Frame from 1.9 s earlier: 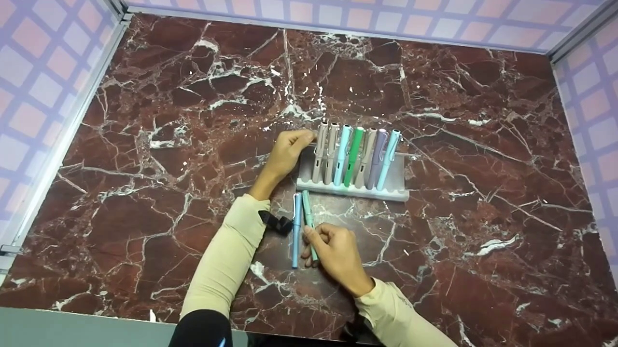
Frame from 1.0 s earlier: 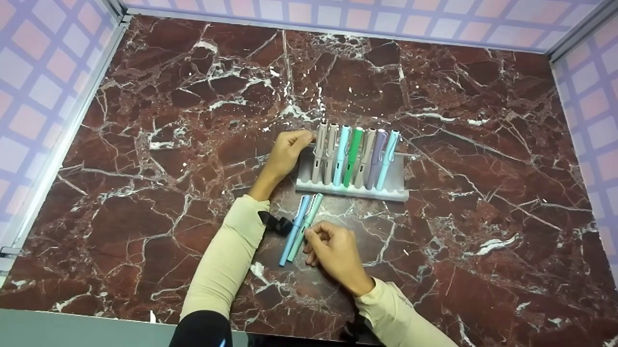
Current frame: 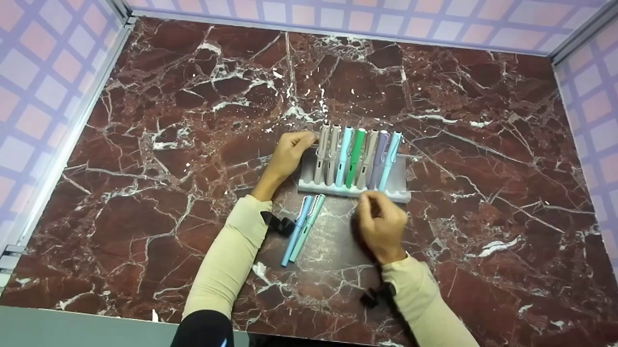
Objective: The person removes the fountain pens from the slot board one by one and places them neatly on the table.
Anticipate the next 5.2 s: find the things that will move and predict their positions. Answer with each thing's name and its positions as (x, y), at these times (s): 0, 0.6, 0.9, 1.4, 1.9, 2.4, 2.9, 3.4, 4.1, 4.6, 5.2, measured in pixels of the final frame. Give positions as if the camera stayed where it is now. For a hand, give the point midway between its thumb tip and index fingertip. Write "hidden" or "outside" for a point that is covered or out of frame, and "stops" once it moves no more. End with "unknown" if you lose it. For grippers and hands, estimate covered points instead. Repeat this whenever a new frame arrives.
light blue fountain pen: (389, 162) (389, 162) (390, 162) (390, 162) (390, 162) (398, 163) (422, 166) (423, 165) (422, 164) (427, 166) (440, 168)
right hand: (360, 191) (395, 160) (381, 166) (378, 170) (378, 169) (384, 166) (405, 166) (407, 166) (407, 166) (412, 168) (424, 169)

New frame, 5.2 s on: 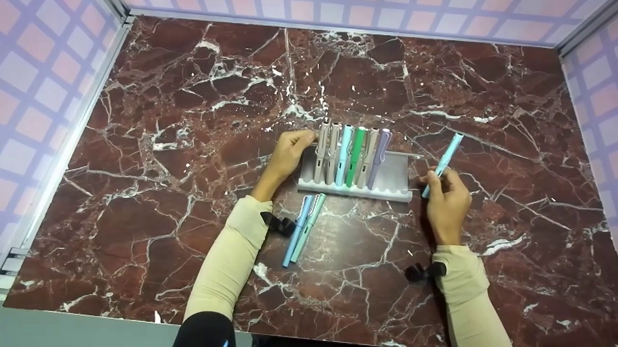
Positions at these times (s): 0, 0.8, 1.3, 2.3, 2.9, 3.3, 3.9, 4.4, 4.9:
light blue fountain pen: (442, 166) (442, 167) (435, 182) (429, 182) (429, 187) (429, 199) (427, 200) (408, 197) (373, 191)
right hand: (427, 167) (425, 169) (420, 182) (417, 184) (416, 189) (416, 199) (413, 200) (393, 200) (361, 197)

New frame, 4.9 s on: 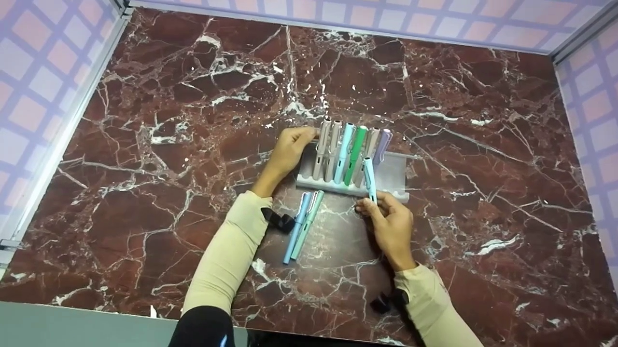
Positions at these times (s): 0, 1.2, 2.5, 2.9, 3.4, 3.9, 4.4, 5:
light blue fountain pen: (372, 190) (338, 209) (342, 220) (337, 222) (333, 227) (327, 229) stops
right hand: (360, 195) (328, 212) (335, 231) (332, 235) (330, 240) (335, 232) (361, 191) (373, 164)

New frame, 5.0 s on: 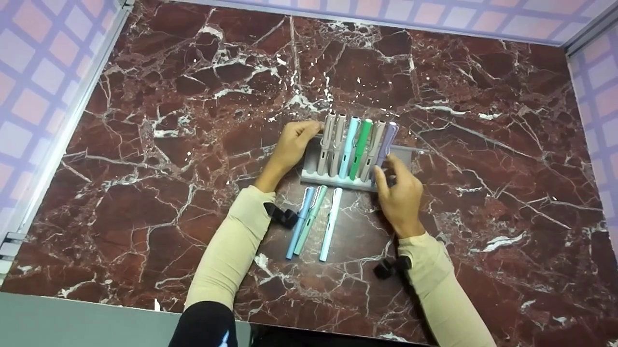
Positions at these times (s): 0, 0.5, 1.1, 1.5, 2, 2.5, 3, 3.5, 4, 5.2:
purple fountain pen: (383, 152) (383, 153) (383, 153) (385, 154) (397, 158) (441, 160) (447, 160) (446, 160) (449, 165) (426, 180)
right hand: (378, 159) (374, 162) (374, 163) (377, 163) (387, 164) (424, 164) (433, 164) (431, 166) (432, 170) (415, 183)

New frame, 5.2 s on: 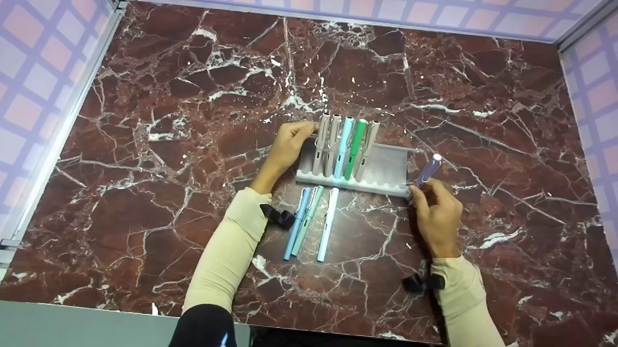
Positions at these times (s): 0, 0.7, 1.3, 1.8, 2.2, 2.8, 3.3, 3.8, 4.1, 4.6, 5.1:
purple fountain pen: (422, 178) (422, 188) (410, 196) (383, 195) (355, 202) (342, 232) (336, 230) stops
right hand: (411, 182) (408, 191) (397, 196) (369, 201) (344, 211) (332, 241) (333, 236) (340, 223) (348, 197) (360, 167) (358, 168)

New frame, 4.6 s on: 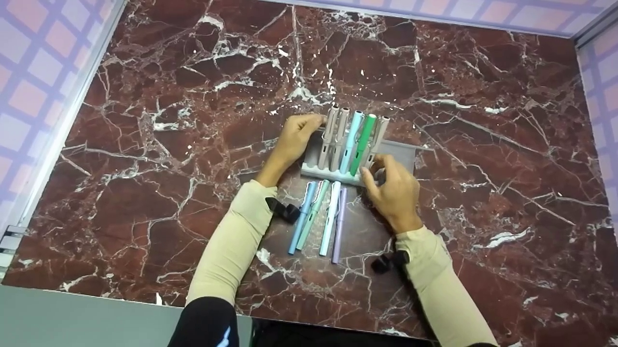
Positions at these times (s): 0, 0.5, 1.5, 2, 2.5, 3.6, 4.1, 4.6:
taupe fountain pen: (376, 147) (375, 145) (385, 153) (421, 154) (452, 156) (458, 202) (424, 200) (377, 195)
right hand: (367, 162) (365, 163) (377, 164) (405, 164) (430, 167) (434, 214) (402, 215) (363, 212)

